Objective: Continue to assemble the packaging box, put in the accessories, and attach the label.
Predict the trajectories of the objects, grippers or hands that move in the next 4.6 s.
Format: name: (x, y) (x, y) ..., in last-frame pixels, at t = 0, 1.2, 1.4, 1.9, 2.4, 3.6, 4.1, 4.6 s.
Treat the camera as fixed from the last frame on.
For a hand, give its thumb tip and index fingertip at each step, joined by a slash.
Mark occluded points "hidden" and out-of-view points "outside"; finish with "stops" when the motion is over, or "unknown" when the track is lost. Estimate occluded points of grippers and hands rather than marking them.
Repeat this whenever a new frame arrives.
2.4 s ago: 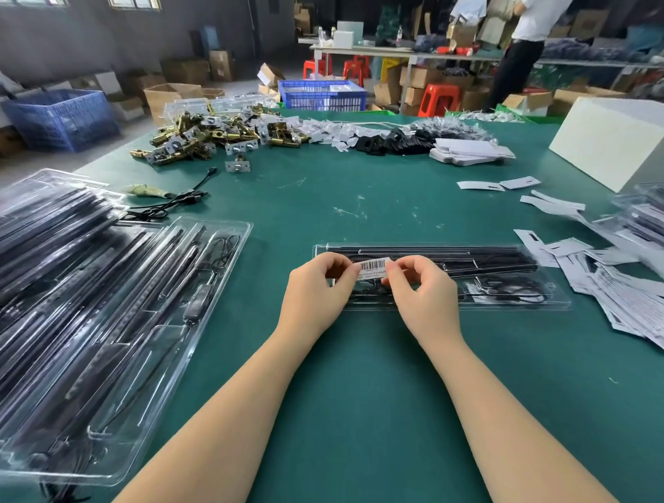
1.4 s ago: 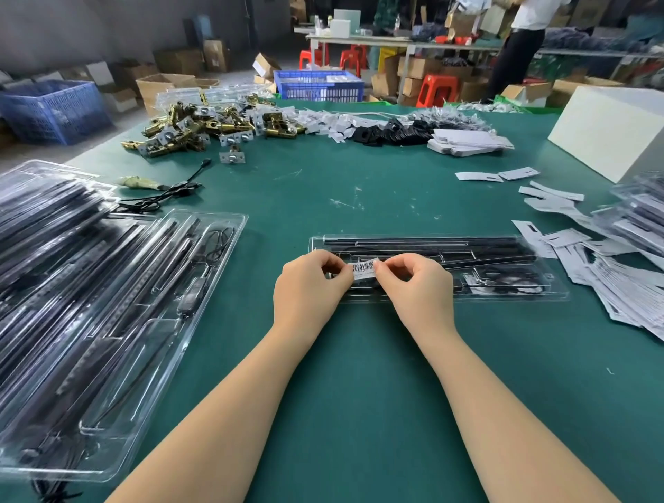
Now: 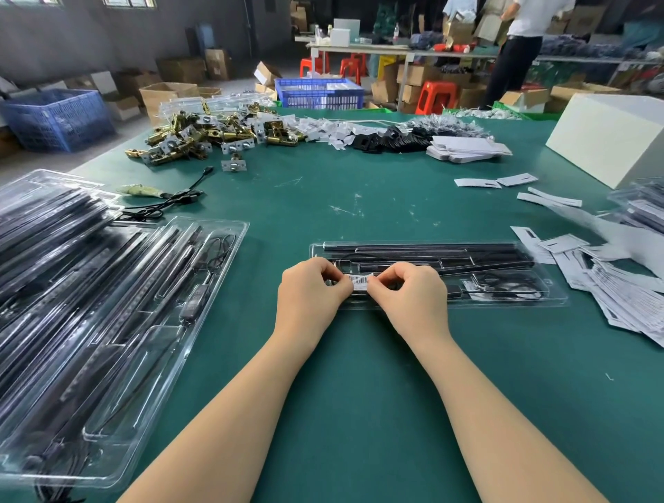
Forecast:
clear blister pack of black light bars: (437, 274) (437, 274) (435, 274) (438, 268) (435, 210) (578, 180) hidden hidden
left hand: (345, 278)/(343, 283) (369, 301)/(354, 267) (364, 298)/(358, 264) (357, 278)/(355, 262) (357, 238)/(272, 207) (367, 268)/(373, 261) unknown
right hand: (370, 276)/(375, 288) (365, 305)/(366, 275) (409, 307)/(415, 269) (429, 297)/(425, 264) (446, 209)/(443, 184) (636, 249)/(586, 185) unknown

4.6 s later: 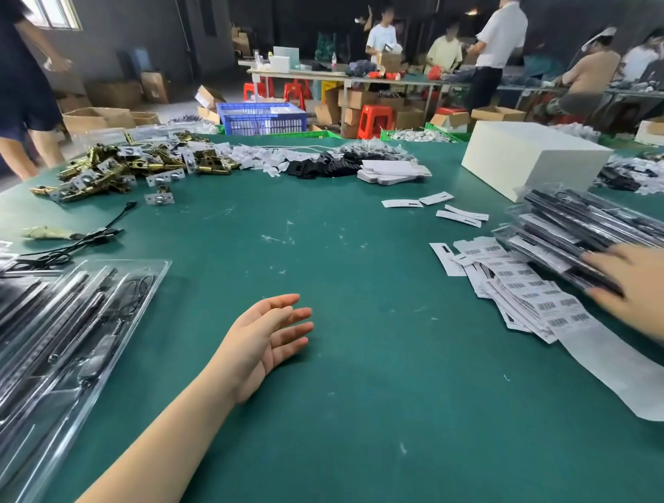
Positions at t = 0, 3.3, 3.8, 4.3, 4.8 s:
clear blister pack of black light bars: hidden (26, 159) (214, 273) (321, 337) (297, 315)

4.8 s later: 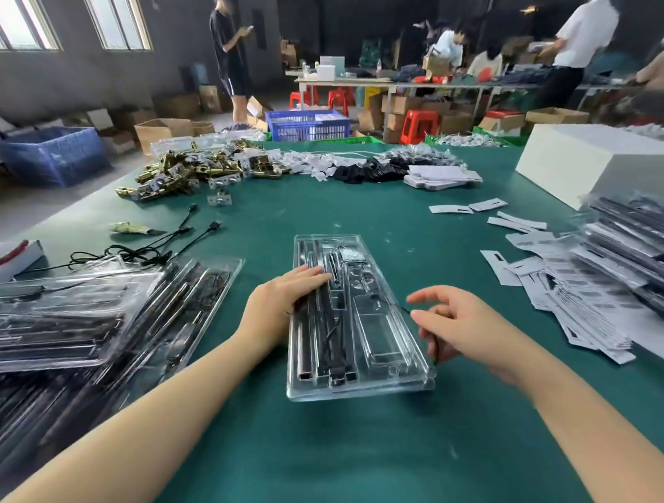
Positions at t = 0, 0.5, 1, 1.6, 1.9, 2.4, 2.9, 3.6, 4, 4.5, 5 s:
clear blister pack of black light bars: (351, 311) (352, 323) (359, 316) (358, 315) (358, 307) (316, 287) (304, 280) (318, 290) (329, 312) stops
coiled black USB cable: (434, 347) (425, 429) (435, 449) (435, 444) (429, 436) (399, 351) (402, 337) (448, 296) (466, 292) (460, 294) (456, 276)
left hand: (314, 301)/(331, 271) (292, 296)/(336, 281) (341, 293)/(327, 271) (342, 310)/(339, 280) (342, 308)/(340, 295) (299, 279)/(298, 275) (289, 276)/(284, 271) (302, 286)/(295, 282) (312, 299)/(302, 265) (359, 319)/(351, 287) (380, 316)/(368, 297)
right hand: (413, 312)/(406, 302) (389, 302)/(395, 312) (392, 284)/(387, 293) (384, 289)/(380, 299) (386, 292)/(383, 311) (392, 298)/(382, 294) (389, 312)/(383, 296) (434, 282)/(440, 267) (438, 282)/(446, 269) (437, 284)/(438, 275) (449, 273)/(460, 239)

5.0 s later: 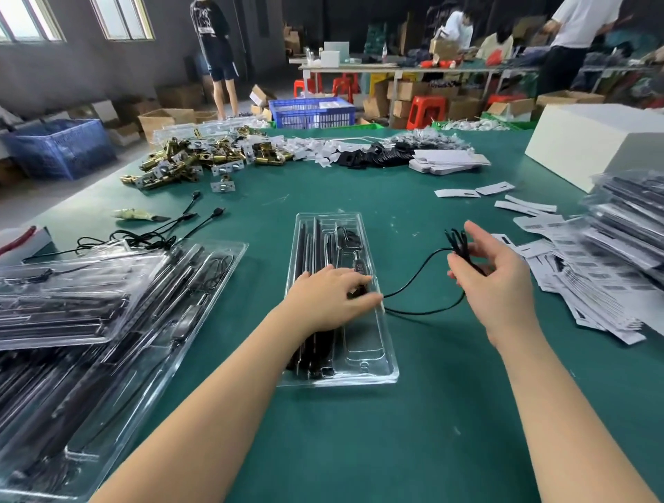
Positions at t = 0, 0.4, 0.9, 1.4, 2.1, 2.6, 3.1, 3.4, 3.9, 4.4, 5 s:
coiled black USB cable: (461, 256) (456, 258) (424, 240) (379, 271) (369, 265) (354, 263) (398, 270) (401, 270) (396, 265) (367, 259) (359, 260)
left hand: (384, 297)/(371, 280) (443, 261)/(454, 227) (396, 256)/(407, 246) (373, 242)/(382, 253) (377, 241)/(383, 249) (355, 236)/(353, 248) (406, 261)/(406, 268) (413, 280)/(411, 268) (398, 278)/(394, 241) (372, 247)/(379, 243) (367, 258)/(362, 265)
right hand: (453, 253)/(465, 218) (443, 263)/(455, 225) (455, 239)/(450, 241) (432, 257)/(428, 262) (385, 283)/(378, 270) (399, 287)/(397, 271) (408, 263)/(420, 252) (416, 259)/(427, 251) (408, 282)/(386, 245) (377, 284)/(381, 269) (389, 291)/(393, 293)

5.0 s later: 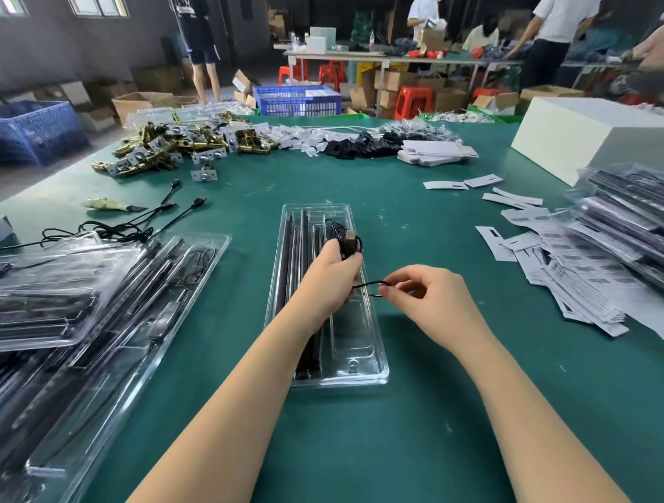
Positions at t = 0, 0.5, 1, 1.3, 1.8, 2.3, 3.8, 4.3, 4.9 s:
clear blister pack of black light bars: (322, 289) (322, 289) (322, 289) (322, 289) (322, 289) (322, 289) (322, 289) (344, 262) (347, 260)
coiled black USB cable: (348, 254) (372, 264) (375, 284) (376, 287) (380, 277) (404, 258) (395, 267) (421, 264) (409, 269)
left hand: (356, 252)/(351, 260) (365, 242)/(375, 267) (372, 246)/(362, 239) (380, 249)/(356, 232) (371, 243)/(380, 259) (386, 255)/(387, 259) (393, 283)/(378, 246) (385, 352)/(386, 299) (358, 309)/(349, 318)
right hand: (379, 287)/(383, 289) (389, 276)/(372, 251) (385, 283)/(364, 279) (380, 292)/(379, 292) (395, 273)/(391, 267) (413, 265)/(408, 263) (385, 275)/(386, 289) (411, 263)/(408, 278) (400, 270)/(402, 261)

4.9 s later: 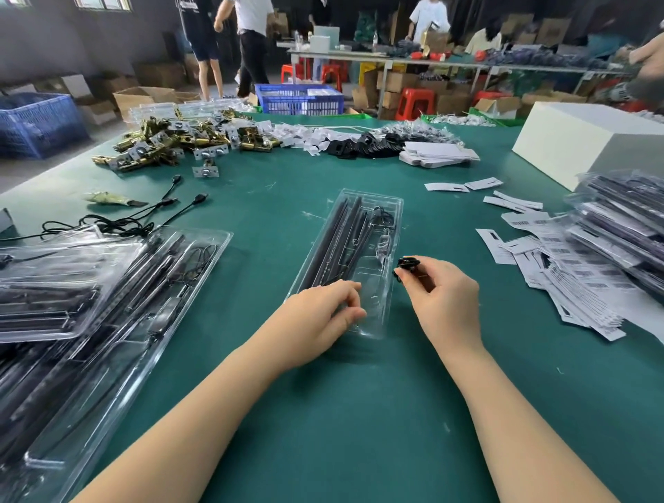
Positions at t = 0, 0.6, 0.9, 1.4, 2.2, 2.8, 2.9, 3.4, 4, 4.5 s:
coiled black USB cable: (410, 270) (372, 298) (370, 306) (364, 312) (365, 312) (369, 309) (369, 309) (368, 309) (360, 310) (375, 307)
left hand: (360, 308)/(351, 317) (348, 292)/(341, 305) (353, 292)/(345, 306) (348, 291)/(340, 304) (360, 305)/(351, 312) (355, 300)/(347, 307) (357, 302)/(348, 310) (365, 315)/(351, 320) (368, 322)/(355, 304) (361, 304)/(356, 295)
right hand: (401, 270)/(403, 261) (388, 303)/(375, 284) (387, 302)/(373, 298) (369, 288)/(350, 285) (358, 301)/(348, 291) (358, 306)/(358, 305) (357, 306)/(356, 308) (358, 310)/(351, 282) (357, 305)/(353, 280) (351, 303)/(353, 284)

